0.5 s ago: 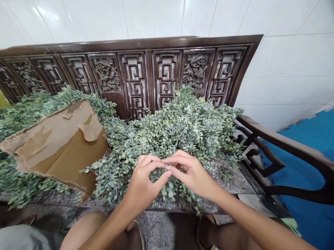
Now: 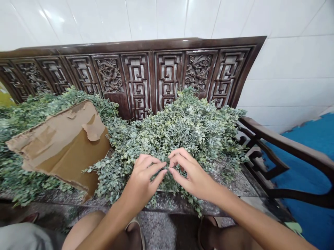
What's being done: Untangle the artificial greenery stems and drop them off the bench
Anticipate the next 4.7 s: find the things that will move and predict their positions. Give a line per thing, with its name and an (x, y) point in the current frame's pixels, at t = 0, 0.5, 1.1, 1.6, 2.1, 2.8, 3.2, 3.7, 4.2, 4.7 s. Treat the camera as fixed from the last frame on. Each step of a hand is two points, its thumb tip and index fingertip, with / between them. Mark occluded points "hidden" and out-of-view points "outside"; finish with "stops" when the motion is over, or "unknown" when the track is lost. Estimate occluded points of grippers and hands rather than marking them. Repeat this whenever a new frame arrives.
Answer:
artificial greenery sprig: (170, 182) (169, 182) (166, 184) (161, 186) (148, 204) hidden hidden hidden hidden hidden
artificial greenery stem bunch: hidden hidden hidden hidden hidden (180, 170) (175, 175) (171, 177) (152, 168) (153, 173)
left hand: (164, 171)/(168, 165) (165, 170)/(168, 172) (164, 167)/(165, 174) (158, 169)/(154, 176) (151, 178)/(150, 187) unknown
right hand: (174, 168)/(172, 170) (173, 169)/(169, 170) (170, 168)/(167, 170) (166, 167)/(166, 172) (172, 149)/(170, 155) (177, 156)/(175, 159) (177, 152)/(178, 155) (178, 154)/(177, 156) (173, 163)/(170, 154) (170, 166)/(170, 162)

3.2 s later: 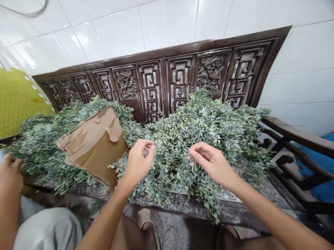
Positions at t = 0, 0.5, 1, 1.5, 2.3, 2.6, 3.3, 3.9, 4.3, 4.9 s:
artificial greenery stem bunch: (189, 174) (185, 175) (167, 166) (168, 171) (173, 171) (185, 176) (184, 181) (188, 185) (179, 185) (180, 185)
left hand: (151, 147)/(152, 145) (182, 169)/(186, 166) (163, 147)/(166, 146) (162, 148)/(165, 146) (161, 148)/(151, 139) (153, 146)/(138, 137) (170, 160)/(175, 153) (180, 169)/(183, 169) (178, 168)/(182, 168) (178, 169)/(181, 172)
right hand: (191, 152)/(191, 155) (192, 154)/(191, 156) (187, 163)/(184, 154) (184, 166)/(184, 161) (184, 160)/(183, 163) (186, 158)/(185, 163) (187, 160)/(186, 163) (186, 165)/(185, 169) (188, 161)/(186, 162) (184, 167)/(180, 168)

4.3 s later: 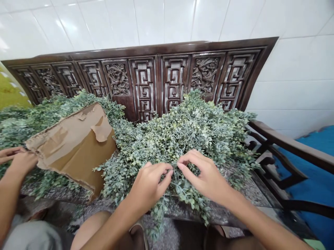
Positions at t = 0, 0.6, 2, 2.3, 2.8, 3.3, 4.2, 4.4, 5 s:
artificial greenery stem bunch: (171, 191) (172, 191) (177, 216) (169, 214) (164, 185) (177, 195) (169, 188) (172, 188) (165, 191)
left hand: (171, 173)/(174, 173) (170, 173)/(174, 176) (188, 195)/(191, 191) (178, 187)/(181, 187) (159, 155)/(158, 159) (170, 165)/(168, 163) (169, 172)/(175, 167) (171, 177)/(176, 164) (170, 172)/(170, 169)
right hand: (182, 165)/(179, 167) (177, 172)/(172, 173) (116, 156)/(111, 142) (133, 149)/(126, 146) (176, 170)/(171, 158) (177, 168)/(176, 165) (176, 173)/(174, 163) (177, 169)/(176, 169) (174, 169)/(173, 165)

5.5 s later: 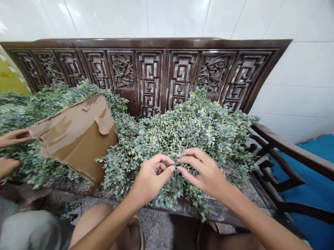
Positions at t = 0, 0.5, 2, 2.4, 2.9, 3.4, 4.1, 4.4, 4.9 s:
left hand: (174, 167)/(173, 165) (174, 168)/(173, 166) (177, 168)/(174, 164) (178, 169)/(176, 164) (175, 169)/(172, 164) (175, 169)/(175, 170) (172, 169)/(174, 170) (171, 169)/(174, 171) (173, 168)/(176, 173)
right hand: (182, 167)/(179, 162) (182, 168)/(178, 163) (183, 169)/(180, 167) (183, 168)/(178, 165) (183, 166)/(180, 166) (182, 168)/(180, 166) (181, 170)/(179, 171) (181, 170)/(178, 170) (180, 170)/(174, 168)

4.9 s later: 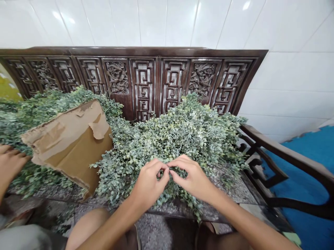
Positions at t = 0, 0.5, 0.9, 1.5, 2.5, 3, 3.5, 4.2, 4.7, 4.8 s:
artificial greenery stem bunch: (168, 190) (169, 192) (172, 192) (171, 189) (168, 195) (167, 198) (176, 202) (169, 190) (168, 181) (167, 181)
right hand: (172, 171)/(167, 169) (173, 173)/(171, 176) (177, 176)/(177, 177) (176, 170)/(172, 168) (115, 148)/(117, 139) (165, 157)/(161, 159) (173, 188)/(175, 189) (169, 187)/(172, 183) (176, 187)/(180, 178) (176, 188)/(179, 177)

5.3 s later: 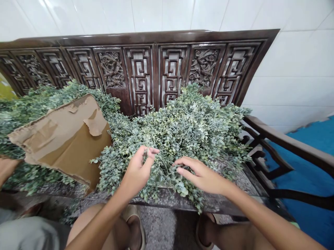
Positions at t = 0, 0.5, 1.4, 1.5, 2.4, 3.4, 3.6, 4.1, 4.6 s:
artificial greenery stem bunch: (170, 178) (169, 182) (170, 180) (170, 180) (174, 179) (172, 177) (172, 177) (173, 183) (164, 204)
left hand: (155, 152)/(156, 155) (165, 163)/(160, 163) (168, 166)/(169, 168) (168, 166)/(169, 169) (169, 172)/(173, 173) (163, 172)/(168, 171) (164, 174)/(169, 174) (167, 173)/(168, 175) (177, 196)/(179, 199)
right hand: (179, 169)/(173, 167) (179, 166)/(174, 170) (177, 167)/(171, 164) (176, 170)/(171, 164) (178, 170)/(177, 170) (178, 168)/(178, 177) (179, 171)/(178, 181) (179, 171)/(178, 178) (175, 162)/(174, 164)

